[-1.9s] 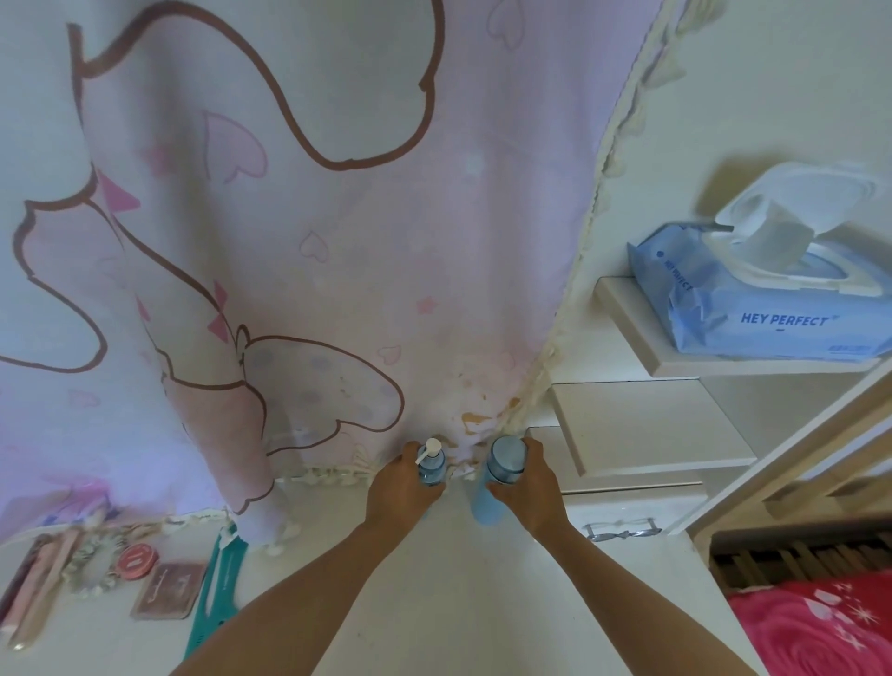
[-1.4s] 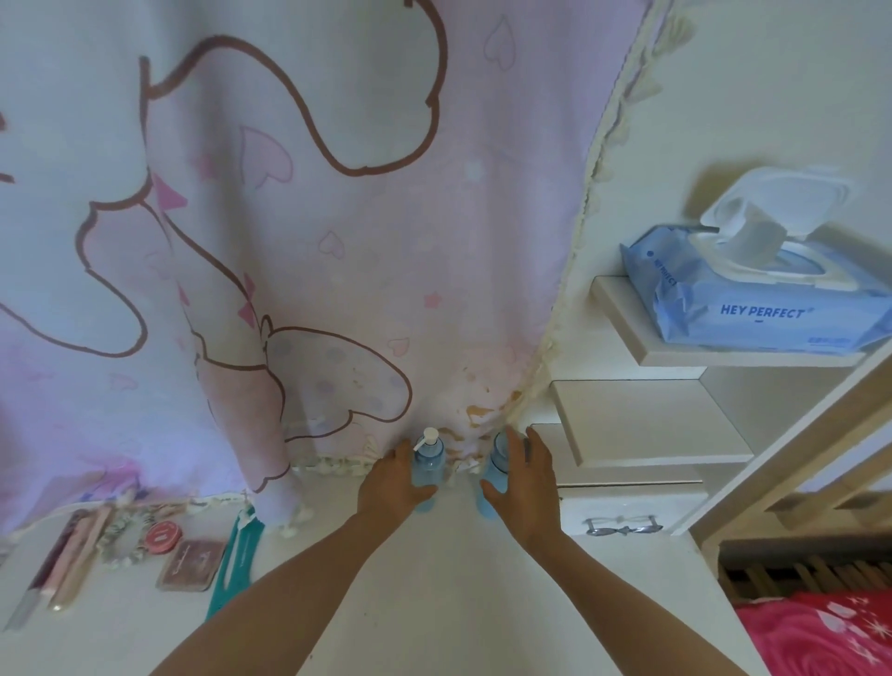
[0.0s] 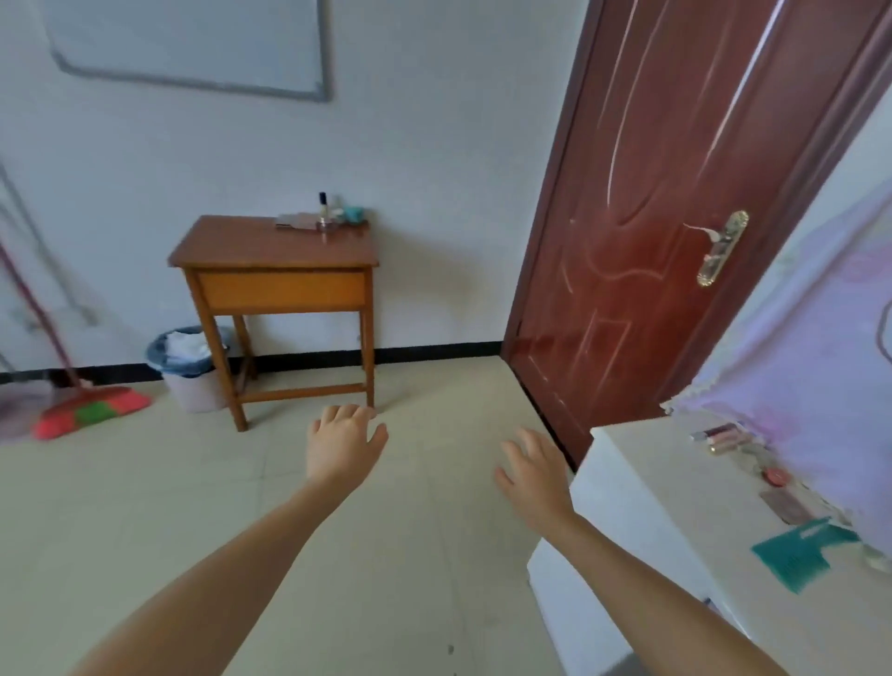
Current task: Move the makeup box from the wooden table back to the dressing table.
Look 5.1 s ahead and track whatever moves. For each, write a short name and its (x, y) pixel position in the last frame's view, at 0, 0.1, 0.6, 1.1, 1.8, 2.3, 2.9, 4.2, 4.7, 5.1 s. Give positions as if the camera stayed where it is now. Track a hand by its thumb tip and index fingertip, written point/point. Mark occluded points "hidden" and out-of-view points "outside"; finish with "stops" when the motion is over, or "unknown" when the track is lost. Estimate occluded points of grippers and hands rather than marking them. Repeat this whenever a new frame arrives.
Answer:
dark makeup palette with label: (286, 222) (286, 222) (286, 222) (286, 222) (286, 222) (286, 222) (286, 222) (273, 221) (246, 230) (245, 231)
pinkish-brown makeup box: (305, 222) (305, 222) (305, 222) (305, 222) (305, 222) (305, 222) (305, 222) (300, 222) (282, 227) (282, 229)
left hand: (383, 418)/(374, 406) (305, 412)/(299, 400) (60, 352)/(54, 344) (119, 262)/(112, 257) (127, 233)/(124, 232) (211, 226)/(213, 228) (232, 225)/(233, 227) (271, 224)/(278, 218) (251, 235)/(247, 227) (249, 229)/(239, 221)
right hand: (503, 470)/(512, 478) (434, 444)/(446, 455) (228, 347)/(235, 333) (225, 274)/(226, 262) (217, 242)/(223, 237) (283, 239)/(290, 238) (285, 227)/(291, 228) (289, 224)/(297, 220) (269, 224)/(286, 219) (269, 228)/(284, 220)

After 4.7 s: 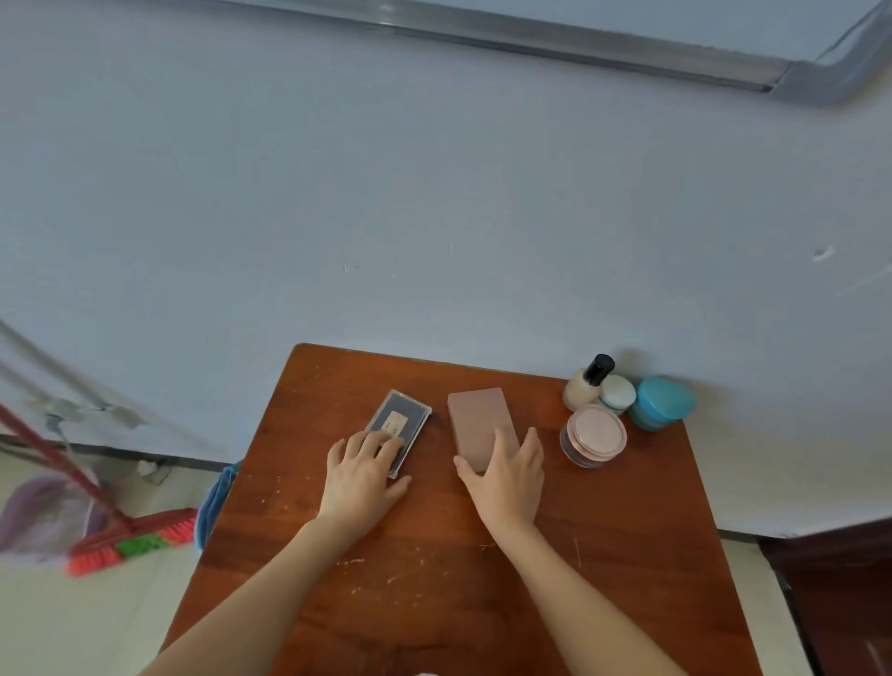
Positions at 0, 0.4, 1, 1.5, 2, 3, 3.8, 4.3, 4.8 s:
dark makeup palette with label: (397, 428) (395, 428) (409, 441) (447, 566) outside hidden hidden hidden hidden
pinkish-brown makeup box: (482, 426) (481, 429) (505, 471) outside hidden hidden hidden hidden hidden
left hand: (407, 485)/(400, 443) (405, 459)/(385, 411) (412, 474)/(396, 427) (425, 603)/(448, 543) outside unknown
right hand: (459, 453)/(499, 422) (456, 459)/(494, 425) (479, 508)/(525, 466) outside unknown

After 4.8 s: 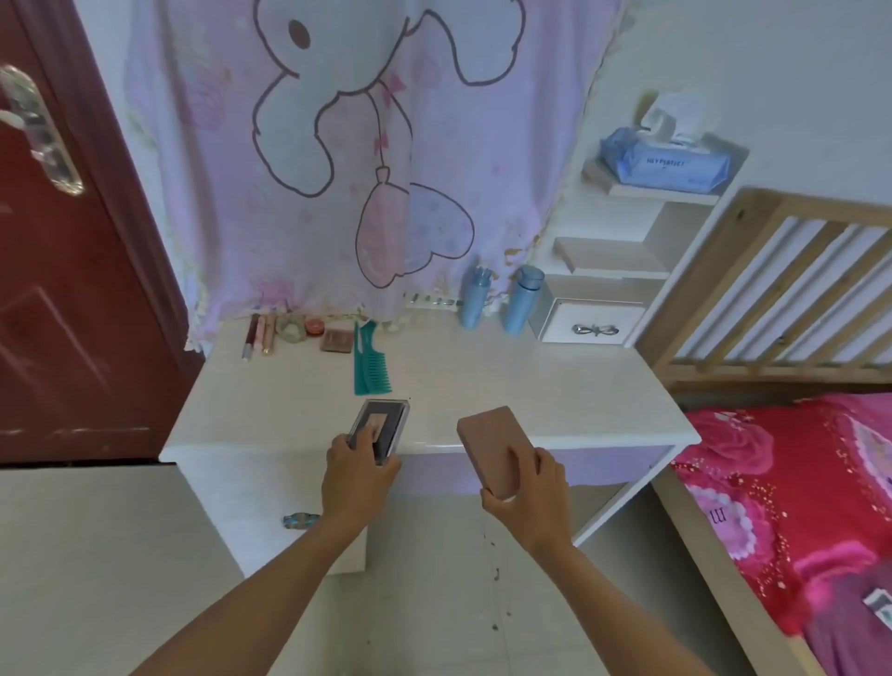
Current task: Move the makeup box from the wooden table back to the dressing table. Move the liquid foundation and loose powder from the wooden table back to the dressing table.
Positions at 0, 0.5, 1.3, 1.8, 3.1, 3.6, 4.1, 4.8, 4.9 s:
dark makeup palette with label: (379, 426) (409, 373) (397, 335) (398, 335) hidden hidden hidden hidden hidden
pinkish-brown makeup box: (496, 449) (474, 376) (449, 335) (429, 328) hidden hidden hidden hidden hidden
left hand: (393, 455)/(372, 424) (420, 391)/(401, 375) (414, 346)/(388, 336) (397, 353)/(374, 354) outside unknown
right hand: (482, 492)/(510, 449) (466, 398)/(485, 377) (445, 352)/(456, 344) (414, 368)/(434, 345) outside unknown

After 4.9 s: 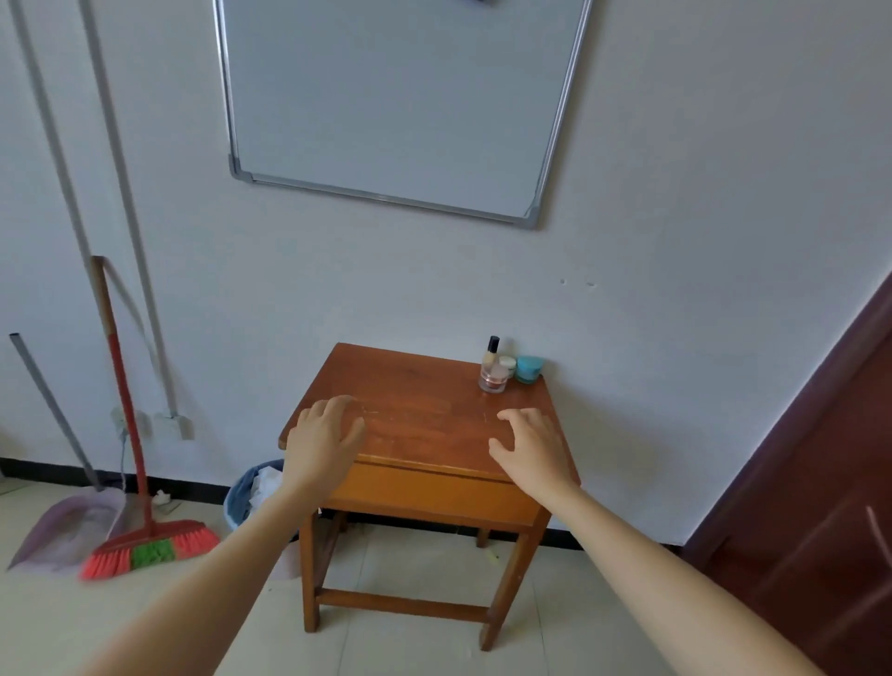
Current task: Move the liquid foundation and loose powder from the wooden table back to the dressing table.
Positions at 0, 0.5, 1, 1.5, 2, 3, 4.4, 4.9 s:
foundation bottle with black cap: (491, 353) (491, 353) (491, 353) (491, 353) (491, 355) (483, 354) (556, 576) hidden
loose powder jar with pink lid: (493, 378) (493, 378) (493, 378) (493, 378) (492, 378) (516, 383) outside hidden
left hand: (357, 413)/(350, 392) (409, 363)/(402, 350) (433, 366)/(427, 358) (463, 361)/(460, 357) (486, 359)/(480, 355) (488, 366)/(484, 358) (532, 607)/(543, 582) unknown
right hand: (491, 432)/(498, 408) (522, 390)/(530, 379) (496, 388)/(505, 380) (488, 382)/(505, 374) (480, 379)/(496, 368) (504, 387)/(518, 371) outside unknown

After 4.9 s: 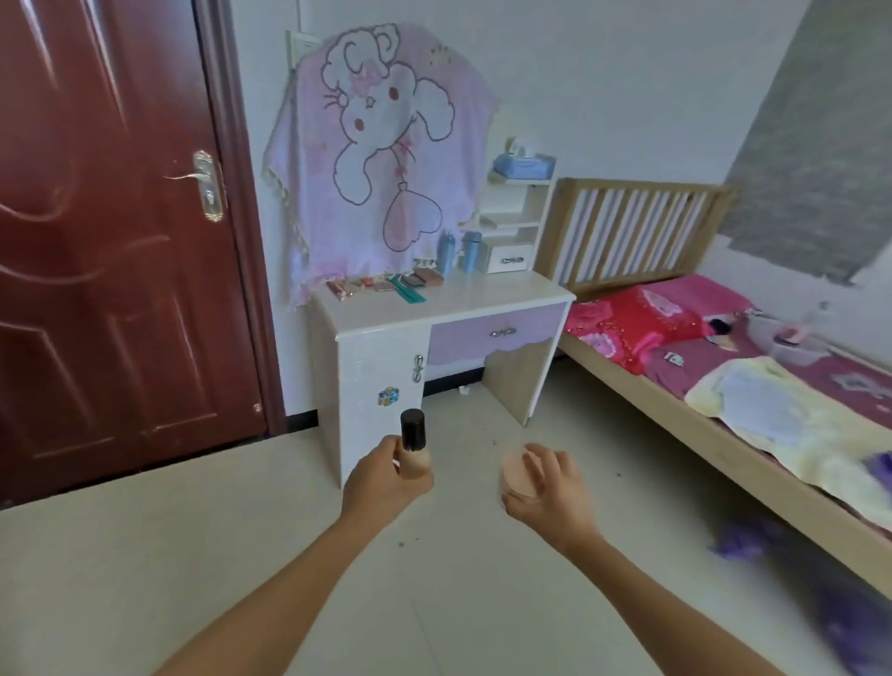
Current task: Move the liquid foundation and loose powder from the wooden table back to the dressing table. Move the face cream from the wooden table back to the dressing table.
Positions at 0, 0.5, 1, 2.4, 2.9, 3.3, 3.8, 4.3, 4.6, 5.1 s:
foundation bottle with black cap: (414, 445) (451, 382) (452, 333) (456, 264) (449, 260) (444, 259) (444, 261) (444, 261) hidden hidden
loose powder jar with pink lid: (520, 475) (542, 422) (522, 367) (491, 274) (465, 273) (457, 270) (458, 268) (458, 268) hidden hidden
left hand: (418, 439)/(406, 466) (461, 398)/(450, 398) (457, 338)/(451, 345) (462, 268)/(458, 269) (449, 263)/(449, 261) (447, 254)/(441, 268) (439, 269)/(426, 268) (399, 287)/(380, 287) (368, 332)/(346, 337) (306, 395)/(276, 408)
right hand: (502, 491)/(523, 445) (525, 433)/(543, 398) (509, 374)/(523, 352) (487, 278)/(491, 268) (463, 277)/(463, 267) (456, 276)/(453, 263) (457, 284)/(454, 268) (422, 296)/(411, 281) (385, 322)/(371, 305) (295, 369)/(270, 350)

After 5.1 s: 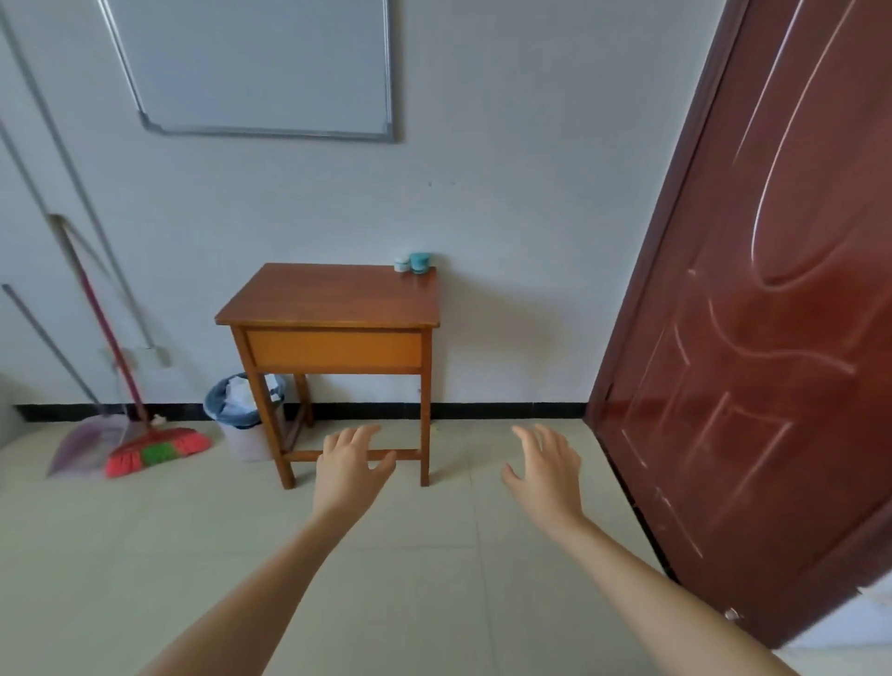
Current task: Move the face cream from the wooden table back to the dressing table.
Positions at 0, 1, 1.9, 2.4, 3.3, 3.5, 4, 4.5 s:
small white cream jar: (401, 265) (401, 265) (401, 265) (401, 264) (410, 271) (422, 281) (451, 368) (402, 579)
teal cream jar: (420, 262) (420, 262) (420, 262) (416, 262) (426, 277) (438, 291) (433, 406) outside
left hand: (390, 446)/(374, 417) (332, 289)/(322, 282) (384, 259)/(378, 254) (403, 264)/(396, 255) (407, 267)/(414, 256) (418, 277)/(429, 266) (435, 363)/(469, 349) (371, 569)/(431, 570)
right hand: (503, 480)/(516, 441) (404, 293)/(410, 278) (416, 260)/(423, 254) (410, 264)/(420, 256) (413, 276)/(433, 268) (423, 286)/(446, 282) (420, 392)/(449, 396) (306, 656)/outside

